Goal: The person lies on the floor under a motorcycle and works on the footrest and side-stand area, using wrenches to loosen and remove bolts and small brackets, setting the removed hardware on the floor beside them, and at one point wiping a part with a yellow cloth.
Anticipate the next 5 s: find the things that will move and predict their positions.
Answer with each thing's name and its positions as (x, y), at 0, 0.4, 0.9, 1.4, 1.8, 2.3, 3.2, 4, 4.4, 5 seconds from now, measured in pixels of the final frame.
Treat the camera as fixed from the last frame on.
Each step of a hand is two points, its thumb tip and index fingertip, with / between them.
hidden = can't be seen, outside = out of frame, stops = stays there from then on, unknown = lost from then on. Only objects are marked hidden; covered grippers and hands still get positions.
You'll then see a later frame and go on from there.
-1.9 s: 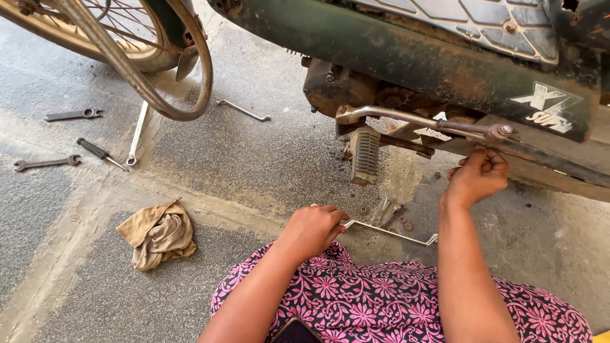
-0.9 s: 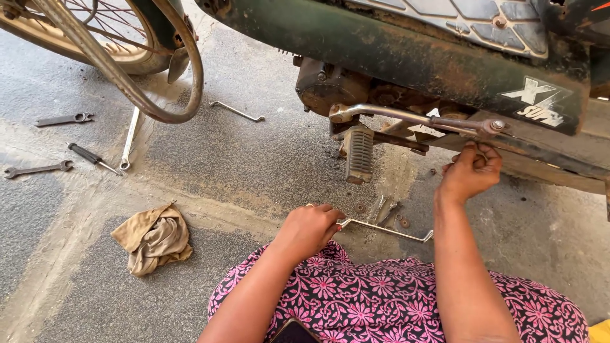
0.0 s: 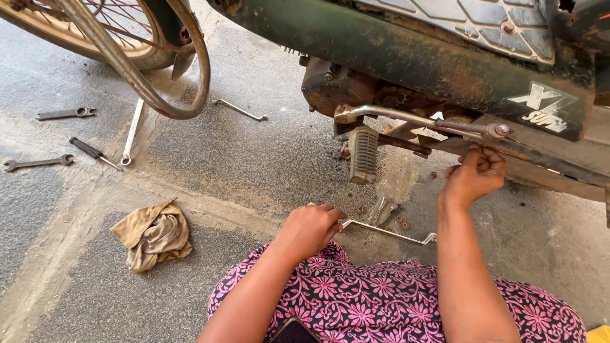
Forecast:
left hand: (341, 228)/(344, 219) (342, 228)/(344, 219) (342, 228)/(344, 220) (342, 228)/(344, 219) (369, 232)/(366, 190) (323, 183)/(283, 157) (315, 182)/(272, 153) (317, 185)/(274, 154) (319, 186)/(278, 154) (319, 186)/(279, 154)

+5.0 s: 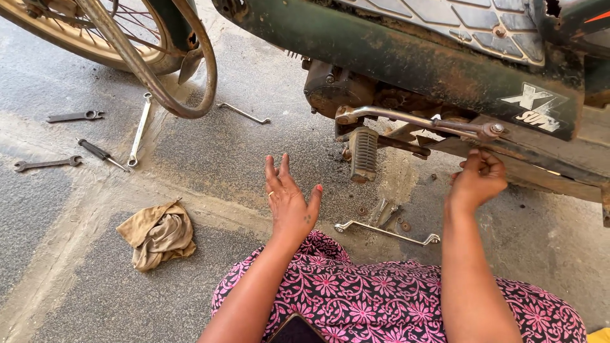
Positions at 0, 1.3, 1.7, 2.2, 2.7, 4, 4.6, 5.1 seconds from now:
right hand: (476, 150)/(476, 152) (471, 145)/(469, 150) (474, 146)/(476, 151) (475, 148)/(470, 153) (475, 147)/(462, 151) (479, 148)/(464, 149) (473, 146)/(473, 150) (472, 144)/(473, 150)

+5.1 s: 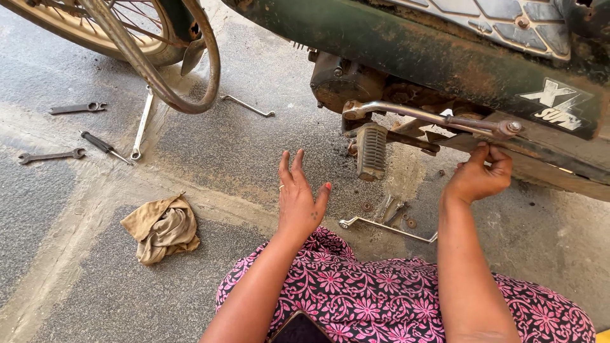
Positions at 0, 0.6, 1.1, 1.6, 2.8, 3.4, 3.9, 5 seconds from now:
left hand: (327, 184)/(296, 150) (327, 183)/(296, 150) (326, 184)/(295, 150) (327, 185)/(296, 151) (294, 168)/(283, 156) (340, 202)/(333, 187) (338, 208)/(333, 193) (366, 226)/(364, 222)
right hand: (485, 142)/(485, 148) (488, 142)/(491, 145) (480, 145)/(484, 149) (484, 144)/(488, 150) (414, 219)/(418, 211) (387, 211)/(374, 204) (408, 212)/(400, 200) (408, 211)/(414, 208)

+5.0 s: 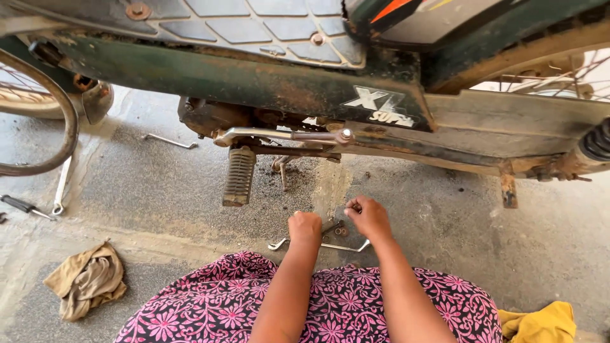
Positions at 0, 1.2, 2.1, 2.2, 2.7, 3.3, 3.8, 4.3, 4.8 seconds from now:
small silver open-end spanner: hidden (189, 229) (209, 238) (209, 239) (209, 241) (339, 241) (374, 240) stops
small rusty bolt: (354, 207) (445, 222) (474, 230) (476, 231) (484, 229) (481, 244) hidden hidden hidden
left hand: (313, 229)/(312, 226) (180, 240)/(186, 228) (193, 242)/(200, 233) (193, 242)/(200, 233) (197, 243)/(200, 233) (323, 237)/(328, 228) (344, 225)/(352, 216) (460, 138)/(496, 98) (452, 132)/(501, 91)
right hand: (345, 210)/(351, 206) (450, 227)/(452, 218) (478, 231)/(483, 225) (480, 231)/(483, 226) (490, 230)/(495, 228) (485, 245)/(495, 240) (595, 163)/outside (604, 158)/outside (606, 161)/outside

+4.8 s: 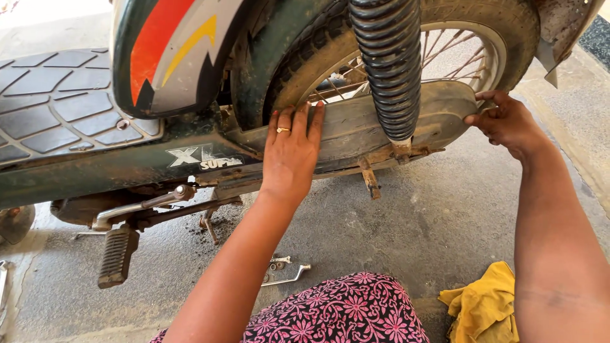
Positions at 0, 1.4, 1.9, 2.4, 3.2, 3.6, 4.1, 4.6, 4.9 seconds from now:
left hand: (303, 145)/(318, 101) (305, 142)/(324, 99) (302, 142)/(321, 98) (303, 146)/(324, 101) (306, 150)/(324, 102) (308, 154)/(324, 102) (312, 146)/(323, 102) (310, 150)/(318, 104) (284, 258)/(300, 222)
right hand: (466, 121)/(475, 99) (450, 132)/(478, 96) (442, 143)/(443, 140) (440, 137)/(443, 135) (437, 132)/(440, 140) (444, 130)/(440, 147) (449, 130)/(430, 150) (439, 142)/(438, 138) (437, 134)/(437, 139)

